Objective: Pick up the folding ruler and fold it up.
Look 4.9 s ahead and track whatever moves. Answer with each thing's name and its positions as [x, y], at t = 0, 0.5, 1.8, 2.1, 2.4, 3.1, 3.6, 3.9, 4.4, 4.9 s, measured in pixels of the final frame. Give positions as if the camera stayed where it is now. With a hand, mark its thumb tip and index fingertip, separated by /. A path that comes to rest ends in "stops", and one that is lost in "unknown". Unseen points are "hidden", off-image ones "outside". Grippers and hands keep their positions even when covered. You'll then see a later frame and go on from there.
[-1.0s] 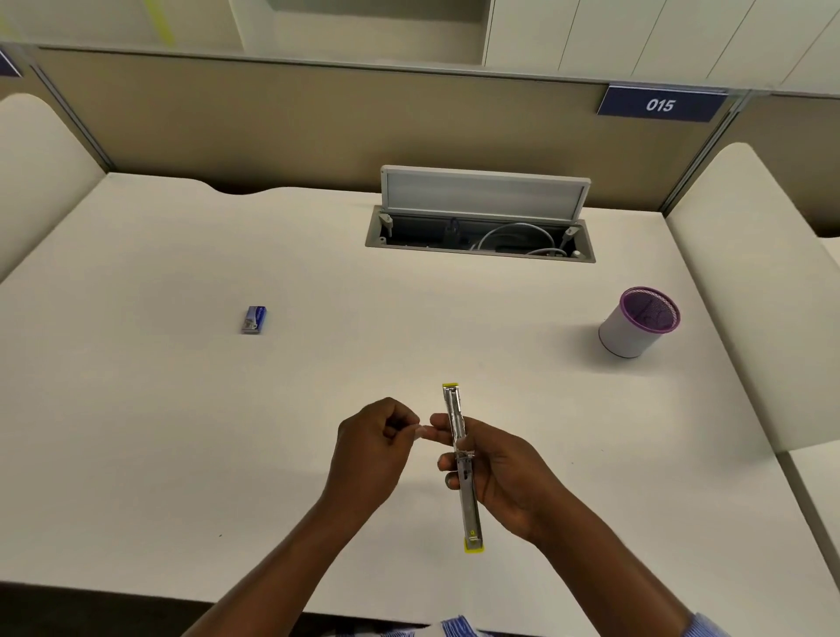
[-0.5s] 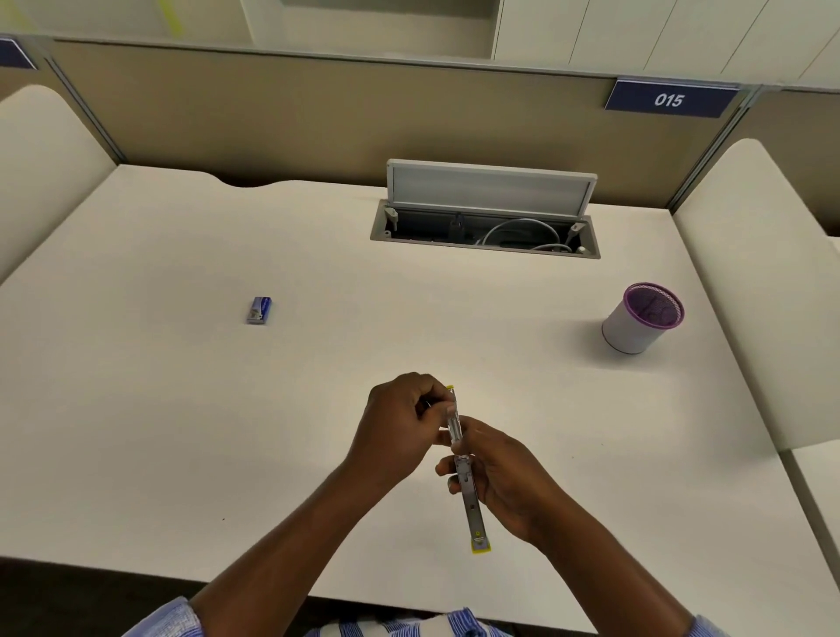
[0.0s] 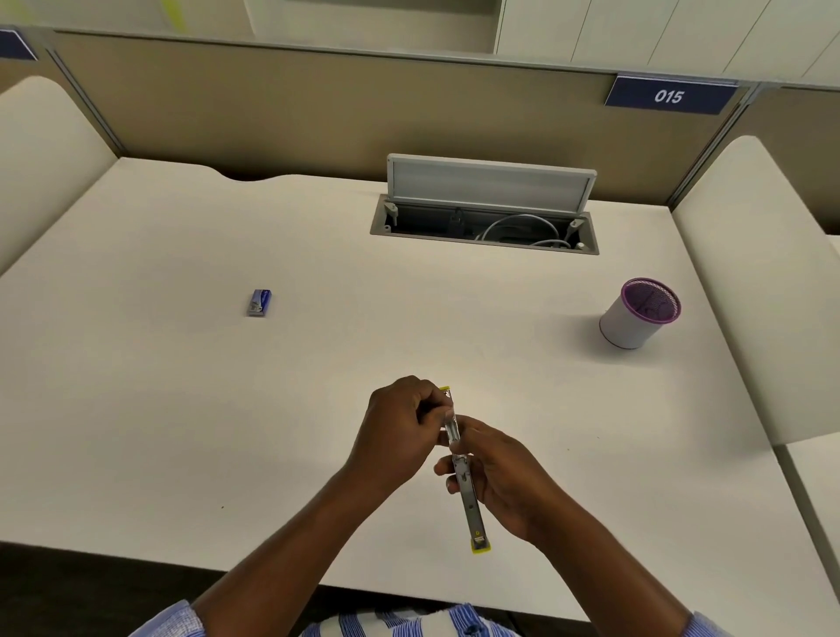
folding metal tool with yellow tips: [463, 468] [460, 474] [440, 502] [441, 503] [448, 506] [451, 504] [444, 498] [447, 499] [438, 489] [414, 467]
left hand: [443, 408]/[450, 411] [423, 420]/[451, 414] [393, 465]/[416, 448] [395, 466]/[416, 444] [385, 471]/[410, 444] [399, 471]/[423, 443] [382, 433]/[397, 417] [400, 432]/[411, 423] [397, 467]/[411, 400] [434, 509]/[402, 380]
right hand: [451, 446]/[430, 429] [449, 449]/[426, 435] [423, 470]/[403, 459] [424, 464]/[404, 460] [433, 462]/[411, 461] [436, 448]/[414, 463] [432, 445]/[410, 443] [425, 443]/[408, 467] [433, 444]/[405, 446] [409, 443]/[388, 426]

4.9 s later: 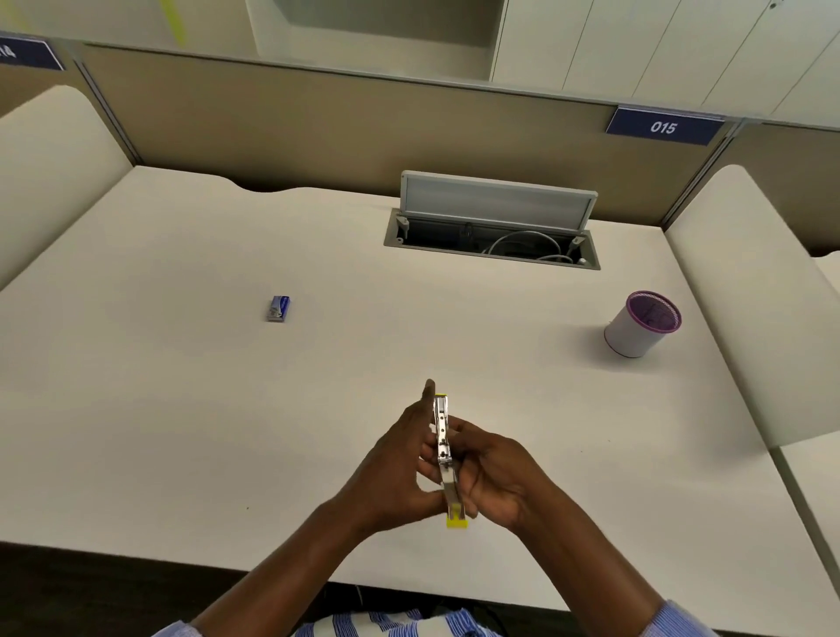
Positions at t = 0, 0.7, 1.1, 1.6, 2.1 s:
folding metal tool with yellow tips: [448, 462] [428, 448] [427, 434] [436, 405] [509, 357]
left hand: [469, 502]/[435, 379] [437, 439]/[435, 395] [437, 430]/[427, 371] [433, 412]/[415, 353] [408, 390]/[387, 361]
right hand: [441, 440]/[421, 425] [438, 403]/[405, 429] [437, 393]/[402, 411] [442, 388]/[420, 391] [497, 358]/[515, 367]

